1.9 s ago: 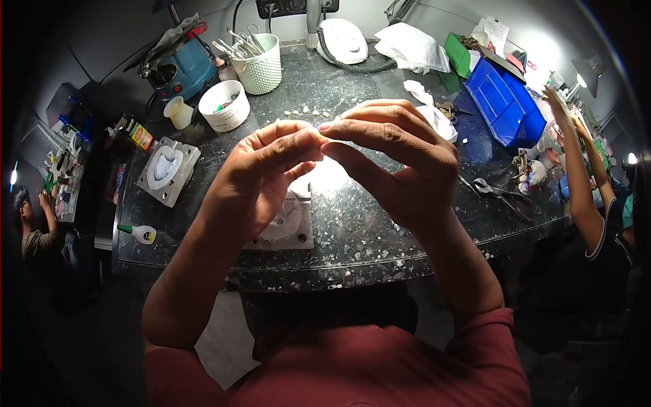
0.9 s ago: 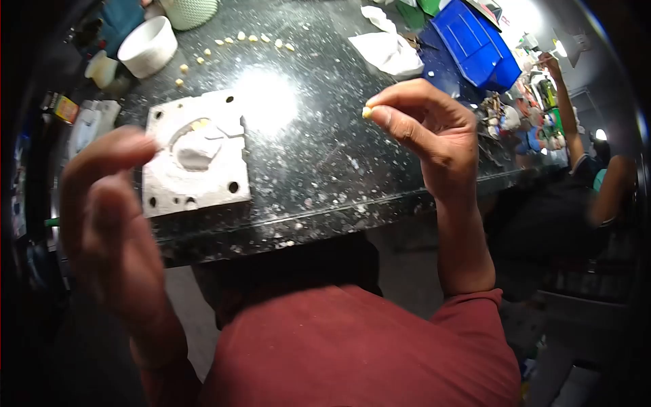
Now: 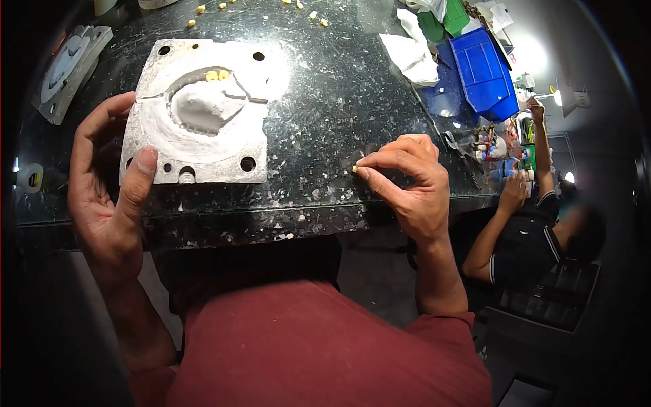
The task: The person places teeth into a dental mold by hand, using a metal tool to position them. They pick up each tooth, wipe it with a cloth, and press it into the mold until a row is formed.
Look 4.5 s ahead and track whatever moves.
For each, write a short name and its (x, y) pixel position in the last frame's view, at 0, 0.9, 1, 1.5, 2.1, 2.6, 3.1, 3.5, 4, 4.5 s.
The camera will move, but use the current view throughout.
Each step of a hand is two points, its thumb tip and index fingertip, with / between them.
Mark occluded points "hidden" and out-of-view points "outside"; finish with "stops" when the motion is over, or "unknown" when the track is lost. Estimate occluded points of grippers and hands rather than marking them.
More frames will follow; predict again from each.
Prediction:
small yellowish artificial tooth: (355, 169) (282, 77) (244, 78) (208, 79) (208, 81) (210, 82) stops
left hand: (144, 151)/(130, 98) (169, 160)/(139, 97) (176, 161)/(136, 94) (159, 168)/(128, 86) (170, 181)/(125, 93) (165, 181)/(125, 90) (161, 172)/(140, 91) (151, 172)/(129, 79) (149, 158)/(176, 79) (150, 158)/(184, 84)
right hand: (365, 173)/(366, 165) (290, 79)/(294, 67) (254, 80)/(255, 69) (210, 77)/(221, 70) (214, 81)/(221, 68) (209, 71)/(220, 43) (218, 78)/(224, 66) (237, 70)/(228, 54) (349, 30)/(341, 23) (238, 90)/(237, 81)

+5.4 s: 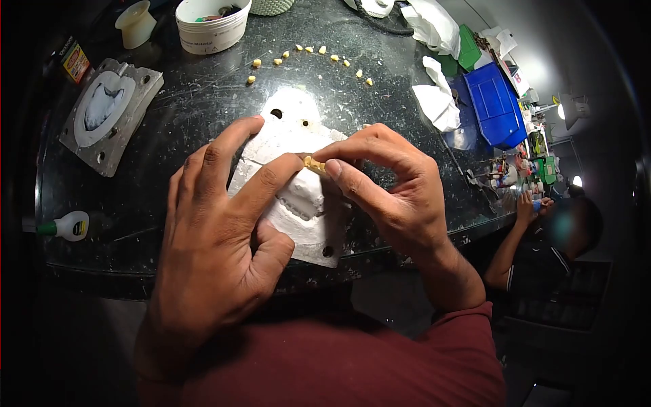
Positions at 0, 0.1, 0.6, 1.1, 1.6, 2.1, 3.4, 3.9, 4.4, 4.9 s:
metal dental mold with white plaster and teeth: (299, 191) (299, 192) (295, 189) (298, 192) hidden hidden (318, 186) stops
small yellowish artificial tooth: (308, 161) (306, 162) (312, 162) (316, 162) (315, 163) (315, 162) (325, 158) stops
crumpled white tissue: (436, 100) (436, 100) (436, 100) (436, 100) (436, 100) (436, 100) (436, 100) (436, 100) (447, 91) (440, 37)
left hand: (265, 233)/(284, 166) (262, 233)/(283, 163) (277, 233)/(253, 132) (277, 234)/(253, 131) unknown
right hand: (332, 171)/(325, 158) (332, 168)/(328, 149) (311, 163)/(312, 141) (331, 166)/(326, 155) (333, 162)/(330, 153) (330, 163)/(337, 147) (396, 82)/(399, 79) (415, 80)/(414, 75) (456, 92)/(458, 88) (440, 66)/(452, 40)

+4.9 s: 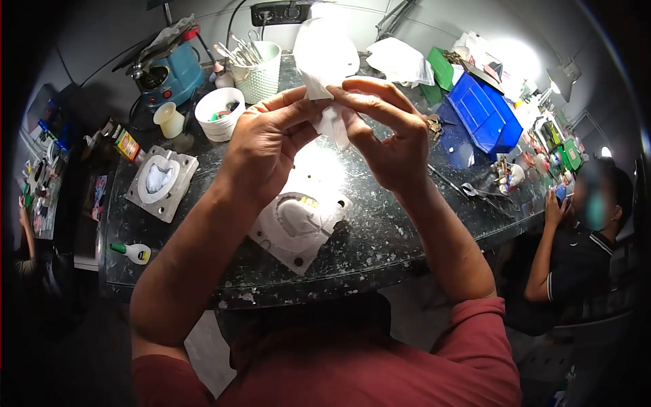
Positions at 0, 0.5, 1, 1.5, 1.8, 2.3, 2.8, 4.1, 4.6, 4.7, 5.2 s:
crumpled white tissue: (325, 97) (267, 115) (233, 112) (241, 119) (241, 121) (239, 115) (245, 121) (337, 117) (332, 129) (331, 132) (326, 143)
left hand: (304, 96)/(325, 89) (273, 110)/(288, 98) (255, 129)/(247, 106) (258, 136)/(254, 118) (242, 129)/(243, 112) (247, 132)/(248, 117) (247, 130)/(249, 120) outside unknown
right hand: (341, 113)/(336, 92) (304, 123)/(295, 100) (269, 130)/(264, 114) (270, 133)/(270, 125) (256, 143)/(257, 129) (261, 131)/(263, 121) (259, 139)/(262, 130) (341, 109)/(338, 107) unknown

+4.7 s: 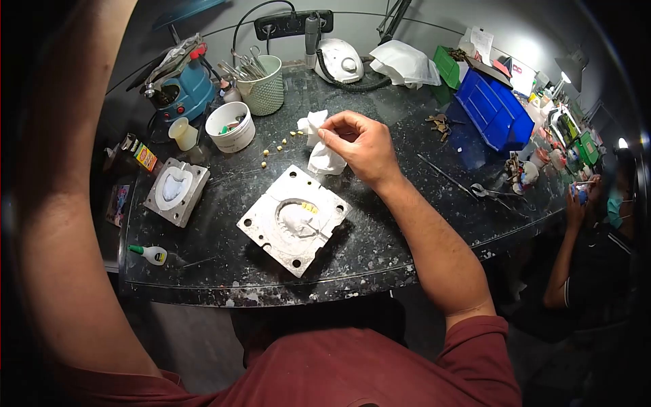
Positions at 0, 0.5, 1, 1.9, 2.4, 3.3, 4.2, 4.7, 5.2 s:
crumpled white tissue: (323, 139) (319, 150) (349, 121) (271, 121) (265, 125) (270, 116) (398, 102) (407, 110) (416, 118)

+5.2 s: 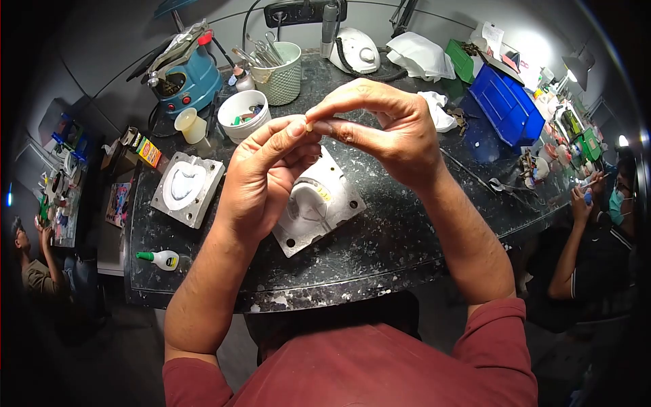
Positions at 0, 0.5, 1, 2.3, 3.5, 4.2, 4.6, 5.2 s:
small yellowish artificial tooth: (309, 127) (322, 124) (419, 220) (437, 216) (298, 179) (295, 183) stops
left hand: (284, 127)/(303, 120) (296, 133)/(311, 119) (304, 251)/(274, 159) (291, 252)/(256, 152) (309, 248)/(249, 159) (306, 248)/(261, 161) stops
right hand: (324, 130)/(316, 112) (334, 128)/(327, 121) (426, 220)/(427, 215) (446, 214)/(445, 211) (307, 176)/(307, 165) (302, 178)/(304, 167) (300, 179)/(305, 166) (299, 180)/(299, 166)

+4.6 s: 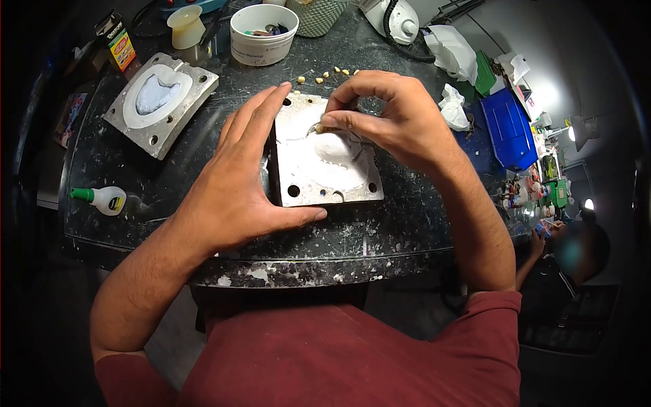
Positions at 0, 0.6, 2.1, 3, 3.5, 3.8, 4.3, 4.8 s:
metal dental mold with white plaster and teeth: (325, 151) (325, 151) (325, 156) (310, 146) stops
crumpled white tissue: (453, 108) (453, 108) (453, 108) (457, 111) (444, 85) (466, 86) (469, 83) (446, 81)
left hand: (311, 214)/(287, 85) (312, 213)/(285, 85) (306, 219)/(296, 73) (322, 226)/(290, 48) (392, 82)/(393, 72) (386, 97)/(389, 89) (434, 67)/(429, 71) (433, 60)/(424, 63)
right hand: (328, 125)/(335, 113) (325, 126)/(328, 109) (370, 121)/(359, 101) (459, 115)/(467, 111) (440, 82)/(442, 68) (465, 87)/(469, 75) (464, 89)/(481, 72) (442, 93)/(459, 74)

